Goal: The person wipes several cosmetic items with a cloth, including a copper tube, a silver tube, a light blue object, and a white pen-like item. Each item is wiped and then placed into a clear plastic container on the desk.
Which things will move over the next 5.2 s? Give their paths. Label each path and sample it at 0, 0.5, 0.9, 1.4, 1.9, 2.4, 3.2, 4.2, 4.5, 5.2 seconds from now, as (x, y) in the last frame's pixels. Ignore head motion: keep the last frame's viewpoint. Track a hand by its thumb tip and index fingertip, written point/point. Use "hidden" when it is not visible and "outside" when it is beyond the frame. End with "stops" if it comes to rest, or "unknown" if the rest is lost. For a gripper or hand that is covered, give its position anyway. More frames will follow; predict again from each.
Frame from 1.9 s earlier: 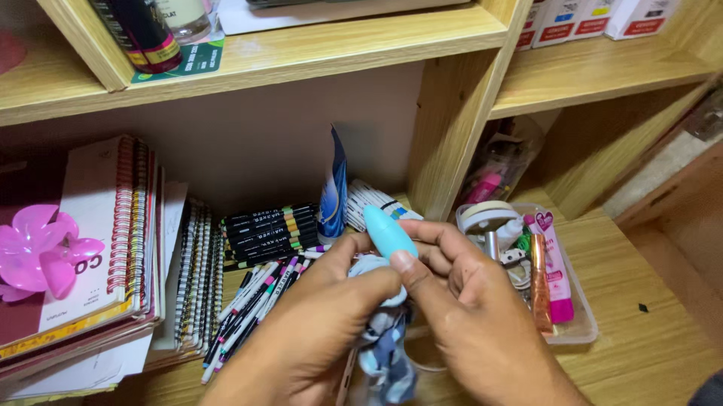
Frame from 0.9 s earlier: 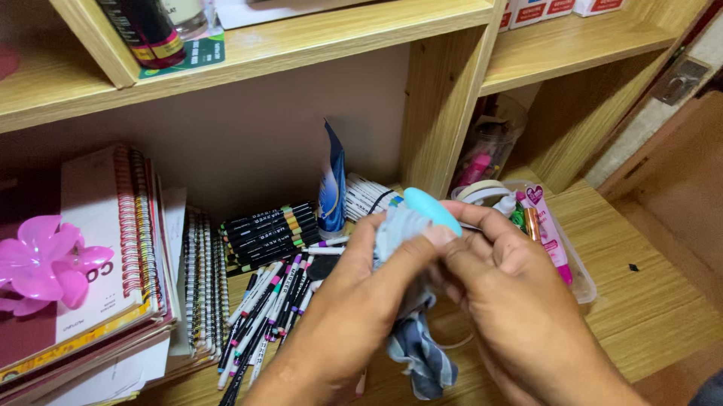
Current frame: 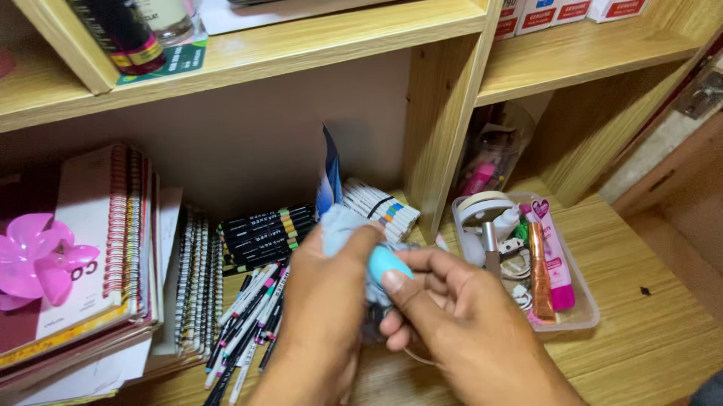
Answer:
light blue patterned cloth: (356, 248) (388, 232) (396, 243) (456, 232) (432, 252) (426, 281) (421, 234) (441, 249) (431, 264) (448, 221)
light blue oval object: (387, 266) (420, 253) (433, 271) (448, 261) (460, 252) (448, 264) (457, 248) (458, 241) (450, 246) (450, 247)
left hand: (378, 220)/(385, 228) (414, 199)/(410, 203) (428, 232)/(429, 229) (455, 207)/(432, 179) (462, 244)/(454, 245) (425, 228)/(427, 250) (441, 204)/(432, 223) (428, 208)/(427, 219) (422, 216)/(430, 221) (460, 193)/(445, 208)
right hand: (400, 290)/(391, 279) (436, 249)/(418, 284) (435, 286)/(430, 271) (461, 298)/(437, 243) (467, 262)/(457, 254) (460, 278)/(448, 263) (459, 233)/(483, 279) (466, 265)/(450, 236) (469, 269)/(448, 240) (468, 262)/(458, 231)

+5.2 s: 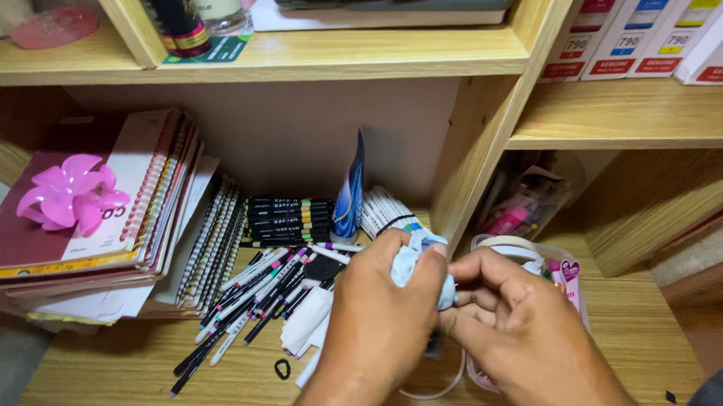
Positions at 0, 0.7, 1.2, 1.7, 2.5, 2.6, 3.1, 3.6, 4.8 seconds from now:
light blue patterned cloth: (420, 268) (389, 278) (386, 249) (406, 283) (409, 267) (415, 292) (383, 213) (450, 233) (414, 278)
light blue oval object: (425, 293) (424, 295) (419, 304) (437, 289) (442, 287) (446, 282) (419, 313) hidden (442, 248)
left hand: (438, 244)/(425, 253) (402, 222)/(393, 241) (405, 224)/(402, 230) (414, 235)/(398, 244) (429, 233)/(423, 250) (423, 225)/(424, 255) (381, 133)/(390, 158) (478, 232)/(452, 218) (453, 238)/(455, 266)
right hand: (437, 314)/(440, 279) (431, 320)/(429, 290) (435, 289)/(418, 345) (421, 303)/(425, 283) (462, 280)/(453, 304) (463, 272)/(453, 310) (419, 313)/(422, 311) (464, 288)/(454, 232) (446, 285)/(451, 266)

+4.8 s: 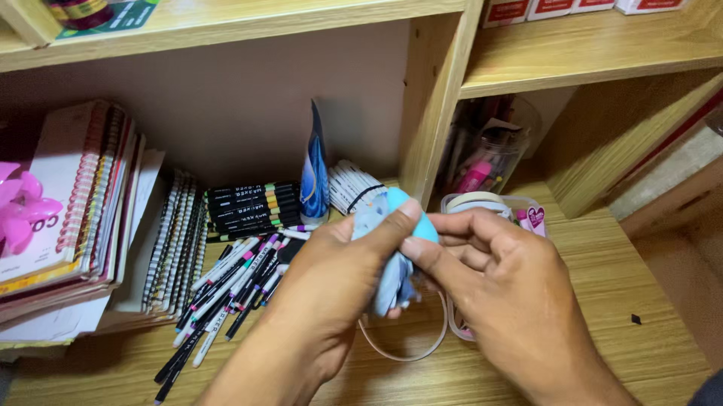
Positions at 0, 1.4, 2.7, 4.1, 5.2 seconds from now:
light blue patterned cloth: (384, 250) (456, 272) (296, 340) (379, 260) (358, 248)
light blue oval object: (412, 217) (505, 266) stops
small clear bluish square case: hidden (357, 304) (333, 317) (416, 247) (434, 262)
left hand: (419, 204)/(425, 233) (455, 230)/(469, 246) (304, 314)/(307, 316) (415, 253)/(406, 238) (349, 242)/(338, 232)
right hand: (419, 254)/(424, 234) (522, 251)/(531, 237) (334, 338)/(359, 279) (425, 255)/(408, 216) (444, 260)/(435, 216)

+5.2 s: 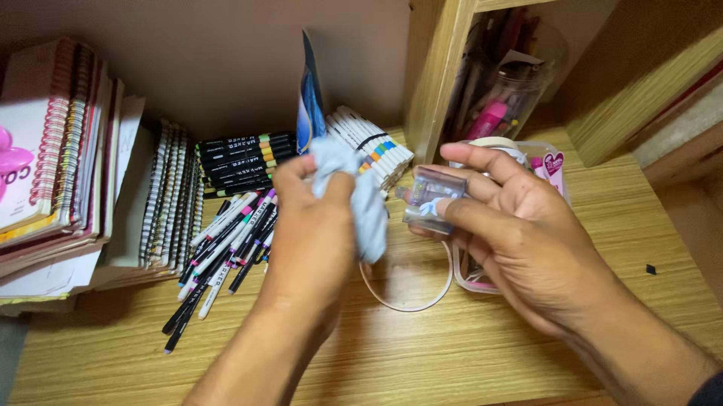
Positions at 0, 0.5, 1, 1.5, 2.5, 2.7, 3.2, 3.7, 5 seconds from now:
light blue patterned cloth: (352, 192) (414, 236) (405, 245) (442, 235) (395, 233) (421, 236) (437, 248) (440, 246) (260, 295)
small clear bluish square case: (435, 201) (451, 190) (437, 193) (455, 193) (456, 200) (467, 206) (540, 239) (504, 258) (504, 258)
thin white headband: (408, 309) (408, 309) (408, 309) (408, 309) (408, 309) (408, 309) (408, 309) hidden (405, 286)
left hand: (342, 185)/(330, 176) (444, 207)/(454, 210) (429, 202)/(448, 208) (458, 264)/(456, 255) (409, 202)/(412, 199) (453, 202)/(457, 205) (455, 219)/(436, 209) (464, 213)/(450, 220) (282, 280)/(260, 270)
right hand: (446, 200)/(437, 154) (466, 197)/(447, 159) (449, 195)/(422, 170) (470, 148)/(455, 215) (468, 225)/(456, 172) (468, 239)/(467, 187) (508, 258)/(540, 232) (506, 237)/(540, 214) (364, 318)/(368, 248)

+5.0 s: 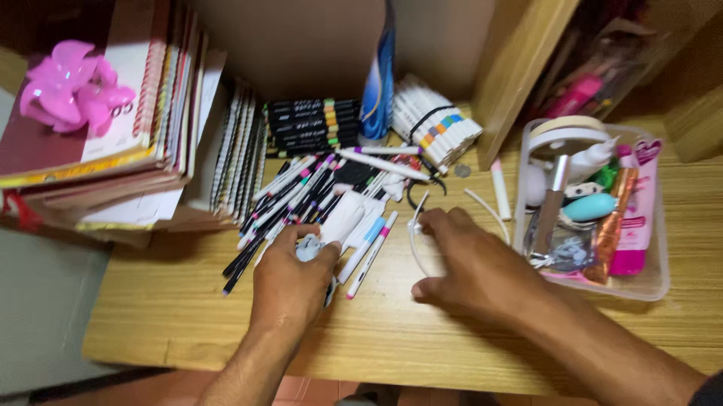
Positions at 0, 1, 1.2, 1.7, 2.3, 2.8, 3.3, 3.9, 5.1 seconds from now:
light blue patterned cloth: (314, 254) (389, 253) (410, 242) (531, 253) (520, 255) (519, 256) (497, 289) (536, 304) (514, 252)
light blue oval object: (589, 208) (589, 208) (589, 208) (589, 208) (589, 208) (589, 208) (589, 208) (624, 202) (602, 170)
small clear bluish square case: (569, 250) (569, 250) (569, 250) (569, 250) (569, 250) (569, 250) (569, 250) (616, 250) (652, 184)
thin white headband: (458, 265) (455, 273) (466, 249) (578, 262) (624, 261) (593, 279) (581, 282) (643, 282) (640, 120)
clear plastic container of cosmetics: (591, 210) (591, 210) (591, 210) (591, 210) (591, 210) (591, 210) (586, 209) (620, 212) (614, 175)
left hand: (337, 242)/(316, 231) (400, 219)/(412, 229) (424, 198)/(432, 217) (556, 209)/(560, 231) (554, 212)/(540, 217) (549, 236)/(520, 222) (519, 243)/(506, 219) (559, 266)/(562, 251) (531, 203)/(515, 212)
right hand: (412, 290)/(423, 222) (451, 249)/(467, 228) (530, 204)/(562, 190) (658, 198)/(653, 197) (683, 171)/(671, 199) (625, 153)/(630, 147) (629, 227)/(621, 233) (679, 267)/(684, 265) (703, 195)/(714, 157)

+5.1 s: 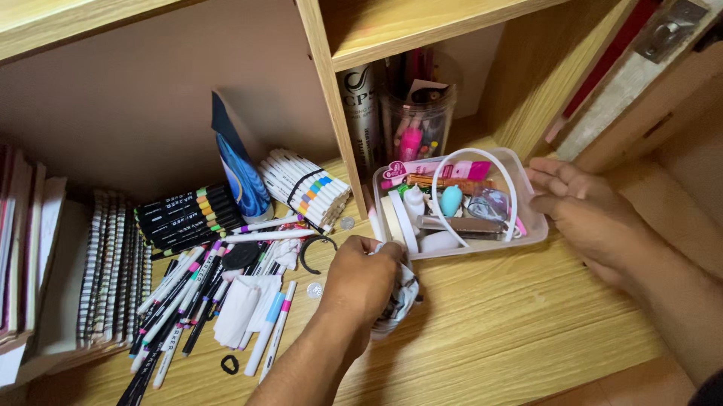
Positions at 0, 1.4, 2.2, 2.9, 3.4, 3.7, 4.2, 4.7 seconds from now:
light blue patterned cloth: (399, 295) hidden (377, 372) (315, 280) (295, 266) (289, 257) (330, 271) (318, 266)
white pen with pink cap: (375, 223) (376, 226) (376, 274) (322, 276) (357, 284) (345, 296) stops
left hand: (397, 248)/(392, 257) (390, 242)/(363, 252) (387, 309)/(391, 334) (318, 256)/(322, 251) (306, 242)/(306, 242) (307, 227)/(319, 234) (299, 221)/(330, 238) (299, 220)/(322, 233)
right hand: (530, 200)/(531, 166) (450, 260)/(467, 231) (394, 307)/(387, 302) (352, 320)/(349, 309) (360, 294)/(359, 291) (357, 312)/(346, 312) (366, 330)/(357, 318) (361, 330)/(373, 340)

